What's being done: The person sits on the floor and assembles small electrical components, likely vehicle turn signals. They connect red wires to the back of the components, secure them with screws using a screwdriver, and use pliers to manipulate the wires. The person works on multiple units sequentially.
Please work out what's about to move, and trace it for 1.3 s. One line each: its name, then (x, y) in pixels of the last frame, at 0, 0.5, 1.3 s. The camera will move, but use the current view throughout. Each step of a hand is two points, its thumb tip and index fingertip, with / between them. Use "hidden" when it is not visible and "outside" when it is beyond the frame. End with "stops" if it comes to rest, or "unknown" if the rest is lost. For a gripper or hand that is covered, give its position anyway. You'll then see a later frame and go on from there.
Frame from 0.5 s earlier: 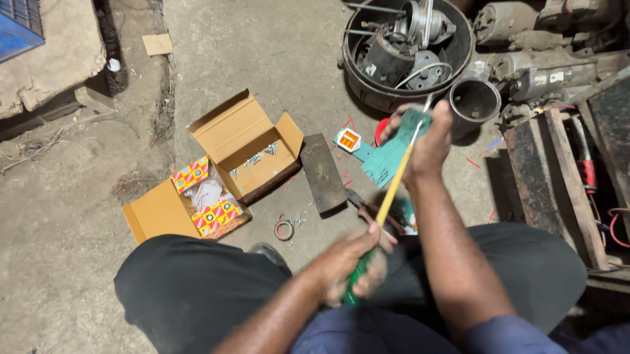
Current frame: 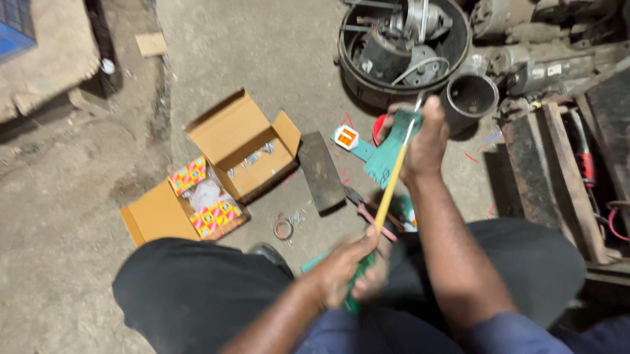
yellow-shaft screwdriver with green handle: (383, 212) (379, 207) (335, 187)
left hand: (363, 225)/(361, 238) (357, 220)/(353, 232) (348, 218)/(344, 219)

